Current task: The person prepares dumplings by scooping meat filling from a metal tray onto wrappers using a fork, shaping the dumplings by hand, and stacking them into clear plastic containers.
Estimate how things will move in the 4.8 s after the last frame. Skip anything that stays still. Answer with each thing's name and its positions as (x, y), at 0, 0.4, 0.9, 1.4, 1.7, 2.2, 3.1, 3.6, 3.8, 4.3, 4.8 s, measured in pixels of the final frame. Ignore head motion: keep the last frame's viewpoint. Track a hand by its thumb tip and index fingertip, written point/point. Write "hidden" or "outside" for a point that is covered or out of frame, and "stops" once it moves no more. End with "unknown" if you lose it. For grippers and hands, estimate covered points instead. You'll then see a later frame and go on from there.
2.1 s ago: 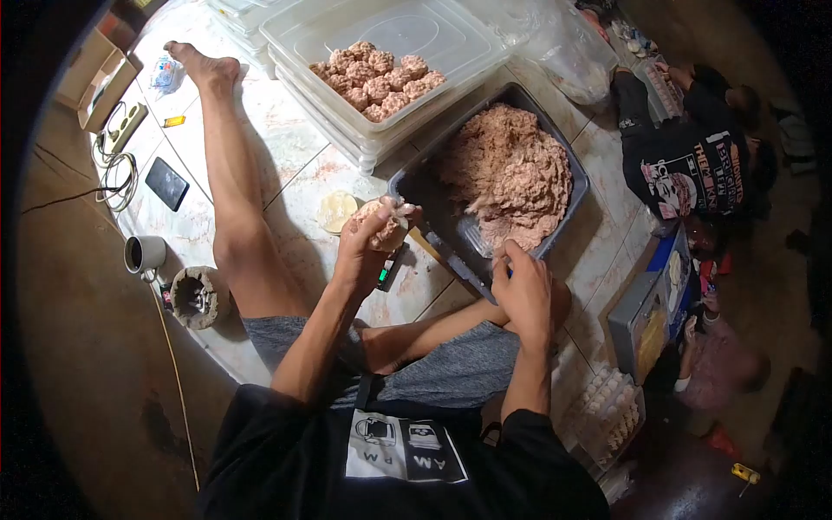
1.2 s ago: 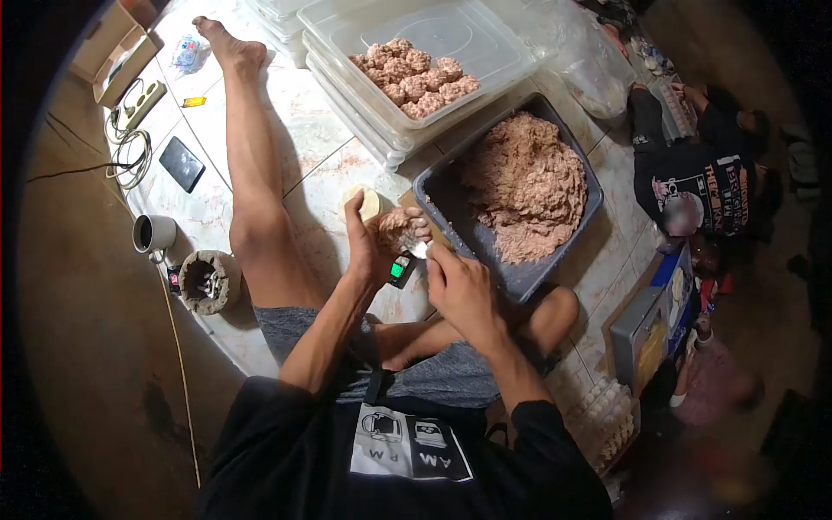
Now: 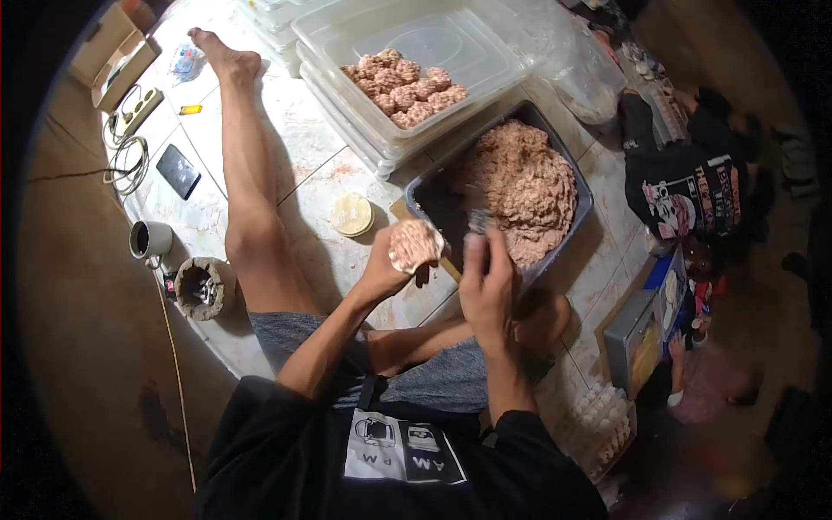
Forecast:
blue-handled fork: (480, 227) (446, 275) (454, 278) (454, 279) (471, 272) (460, 275) (443, 259) (483, 240) (427, 267) (503, 242) (495, 245)
meat dumpling in round wrapper: (415, 246) (411, 255) (404, 247) (409, 259) (407, 247) (397, 249) (409, 254) (408, 234) (413, 249) (365, 234) (326, 224)
left hand: (436, 259)/(432, 247) (441, 269)/(423, 253) (439, 267)/(412, 241) (439, 274)/(424, 254) (431, 264)/(413, 244) (435, 270)/(416, 253) (411, 262)/(406, 245) (430, 249)/(415, 224) (433, 250)/(419, 243) (410, 229)/(382, 237) (362, 212)/(346, 218)
right hand: (474, 237)/(477, 234) (438, 287)/(433, 282) (451, 289)/(448, 287) (442, 293)/(442, 291) (473, 286)/(467, 284) (459, 294)/(461, 293) (441, 277)/(444, 281) (490, 250)/(487, 267) (437, 274)/(442, 281) (509, 248)/(512, 253) (413, 254)/(411, 227)

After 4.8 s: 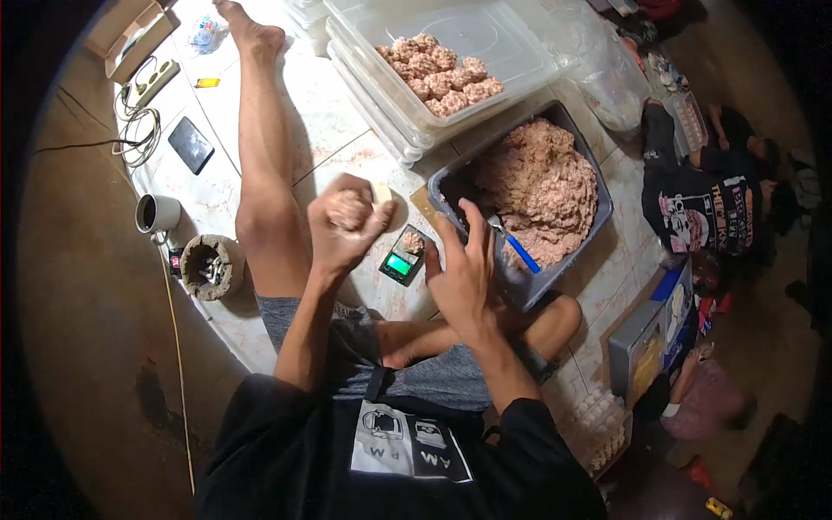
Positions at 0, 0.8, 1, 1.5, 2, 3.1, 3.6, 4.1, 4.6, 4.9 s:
blue-handled fork: (515, 244) (515, 244) (515, 244) (515, 244) (515, 244) (515, 244) (498, 230) (492, 217) (486, 200) (485, 210)
meat dumpling in round wrapper: (347, 209) (480, 59) (474, 69) stops
meat dumpling in round wrapper: (412, 243) (413, 239) (413, 238) (414, 236) (411, 236) (439, 32) (445, 38) stops
meat dumpling in round wrapper: hidden hidden hidden hidden hidden (377, 195) (349, 186) (424, 224) (408, 207) (387, 204)
left hand: (388, 200)/(371, 205) (418, 242)/(422, 219) (407, 246)/(417, 225) (427, 248)/(415, 218) (368, 176)/(365, 181) (379, 211)/(380, 202) (332, 164)/(341, 165) (432, 215)/(427, 176) (402, 188)/(418, 182) (375, 179)/(400, 180)
right hand: (435, 247)/(435, 220) (475, 54)/(479, 36) (440, 24)/(463, 39) (461, 61)/(465, 39) (408, 262)/(403, 234) (429, 13)/(442, 10) (499, 242)/(510, 242) (485, 213)/(487, 211) (490, 211)/(491, 202) (479, 202)/(485, 200)

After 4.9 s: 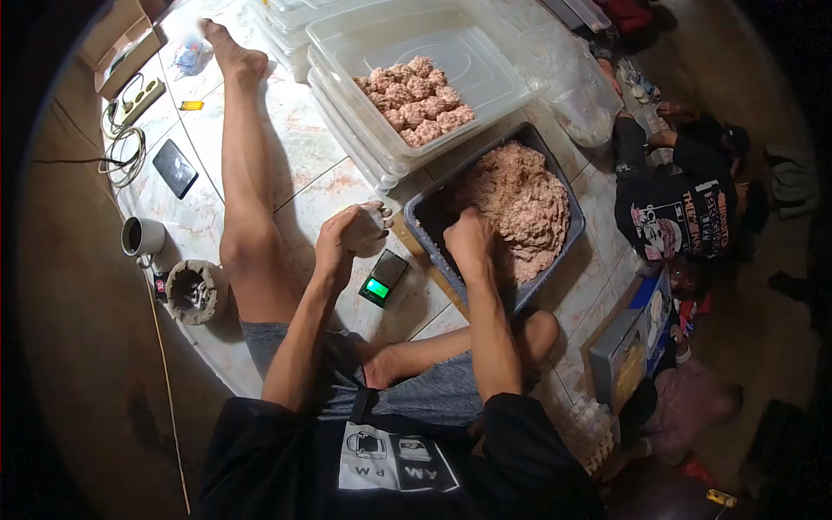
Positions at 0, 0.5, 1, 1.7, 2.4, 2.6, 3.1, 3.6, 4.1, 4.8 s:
blue-handled fork: (459, 233) (456, 256) (455, 252) hidden hidden (469, 222) (388, 252) (406, 266) (402, 274) (456, 272)
meat dumpling in round wrapper: (365, 230) (367, 225) (357, 225) (352, 226) (356, 228) (343, 226) (365, 243) (361, 236) (373, 245) (417, 305)
left hand: (353, 207)/(378, 207) (364, 210)/(378, 201) (370, 216)/(368, 213) (372, 217)/(360, 215) (331, 204)/(362, 209) (319, 200)/(343, 206) (322, 210)/(378, 212) (320, 209)/(376, 211) (326, 218)/(378, 221) (372, 230)/(431, 250)
right hand: (453, 225)/(459, 223) (459, 257)/(455, 244) (464, 264)/(459, 261) (454, 220)/(458, 221) (458, 213)/(463, 215) (470, 230)/(471, 230) (396, 265)/(396, 263) (407, 292)/(415, 285) (404, 277)/(411, 289) (431, 264)/(446, 274)

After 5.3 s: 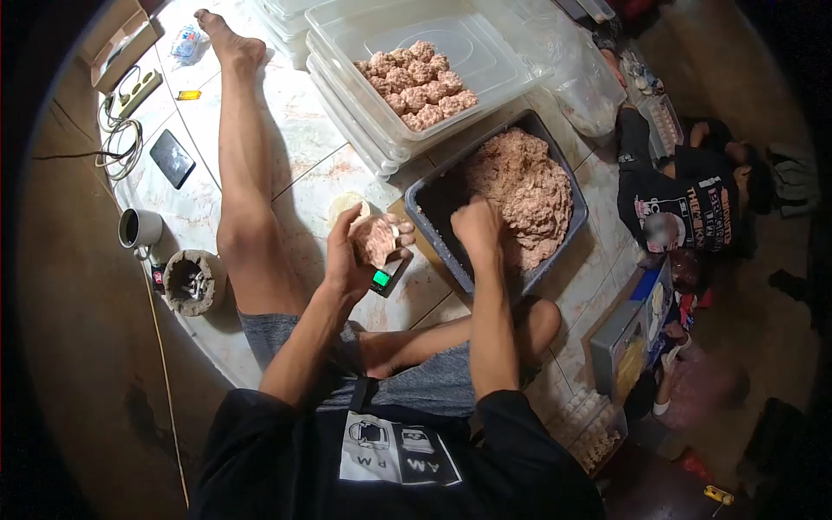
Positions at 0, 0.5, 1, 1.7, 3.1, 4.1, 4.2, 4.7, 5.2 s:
blue-handled fork: (447, 260) (434, 260) (416, 230) (425, 273) (448, 262) (418, 278) (422, 273) (439, 273) (445, 271)
meat dumpling in round wrapper: (377, 242) (351, 224) (396, 252) (397, 257) (410, 240) (404, 259) (408, 255) (395, 247) (415, 268)
left hand: (354, 205)/(397, 221) (321, 200)/(364, 198) (359, 207)/(409, 221) (419, 271)/(411, 257) (435, 268)/(409, 249) (419, 268)/(403, 265) (419, 263)/(403, 259) (416, 246)/(403, 226) (429, 269)/(410, 266)
right hand: (462, 208)/(466, 211) (433, 259)/(435, 266) (415, 246)/(427, 253) (426, 276)/(423, 270) (460, 281)/(461, 276) (434, 284)/(443, 291) (438, 281)/(446, 286) (449, 278)/(452, 281) (457, 279)/(460, 290)

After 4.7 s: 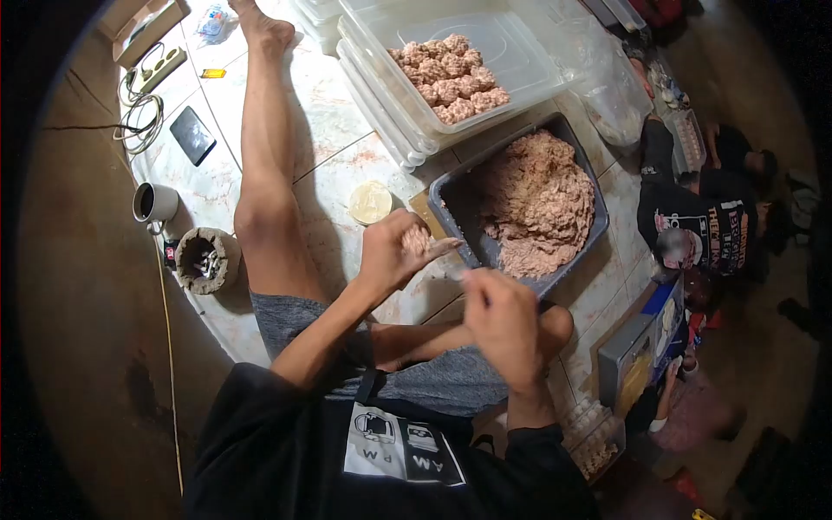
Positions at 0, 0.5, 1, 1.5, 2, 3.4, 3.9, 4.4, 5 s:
blue-handled fork: (462, 270) (467, 269) (548, 258) (497, 301) (512, 268) (540, 271) (543, 279) stops
meat dumpling in round wrapper: (416, 240) (435, 263) (422, 239) (431, 258) (430, 259) (385, 219) (450, 245) (382, 21) (381, 39)
left hand: (437, 241)/(425, 220) (449, 265)/(430, 260) (448, 249)/(433, 239) (459, 274)/(466, 242) (455, 277)/(446, 258) (419, 219)/(401, 219) (451, 264)/(440, 192) (394, 217)/(383, 198) (358, 176)/(352, 179)
right hand: (470, 276)/(472, 280) (478, 278)/(480, 290) (551, 251)/(550, 250) (495, 298)/(501, 293) (515, 270)/(522, 270) (549, 278)/(547, 274) (442, 264)/(447, 212) (362, 6)/(397, 25) (530, 97)/(552, 92)

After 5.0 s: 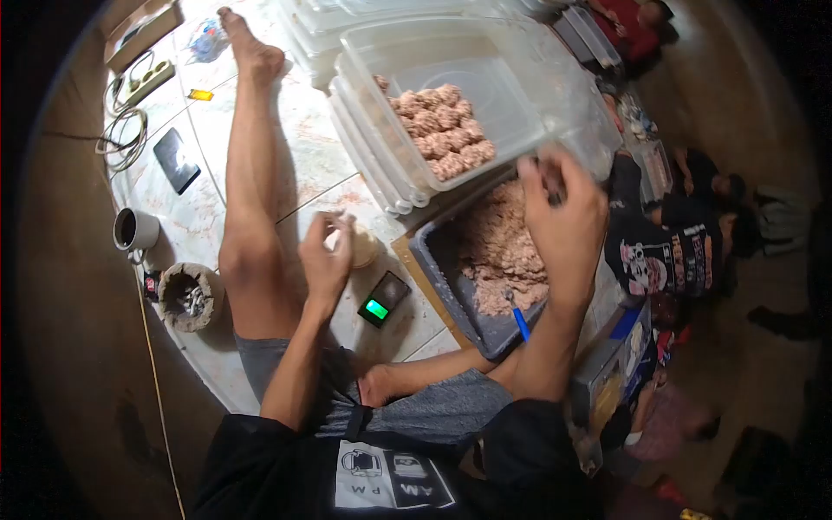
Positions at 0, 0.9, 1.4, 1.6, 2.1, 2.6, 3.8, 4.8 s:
blue-handled fork: (517, 316) (527, 284) (502, 292) (514, 273) (463, 309) (419, 297) (424, 308) (521, 297)
meat dumpling in round wrapper: (338, 237) (381, 262) (378, 261) (382, 262) (392, 270) (386, 278) (397, 286) (396, 278)
left hand: (348, 222)/(341, 225) (379, 236)/(391, 235) (380, 239)/(391, 228) (379, 244)/(394, 233) (364, 236)/(404, 243) (346, 239)/(394, 245) (375, 241)/(416, 277) (377, 238)/(416, 259)
right hand: (525, 165)/(542, 158) (525, 302)/(526, 291) (519, 305)/(517, 294) (513, 285)/(513, 277) (467, 306)/(465, 290) (433, 317)/(428, 305) (444, 322)/(440, 313) (529, 304)/(526, 294)

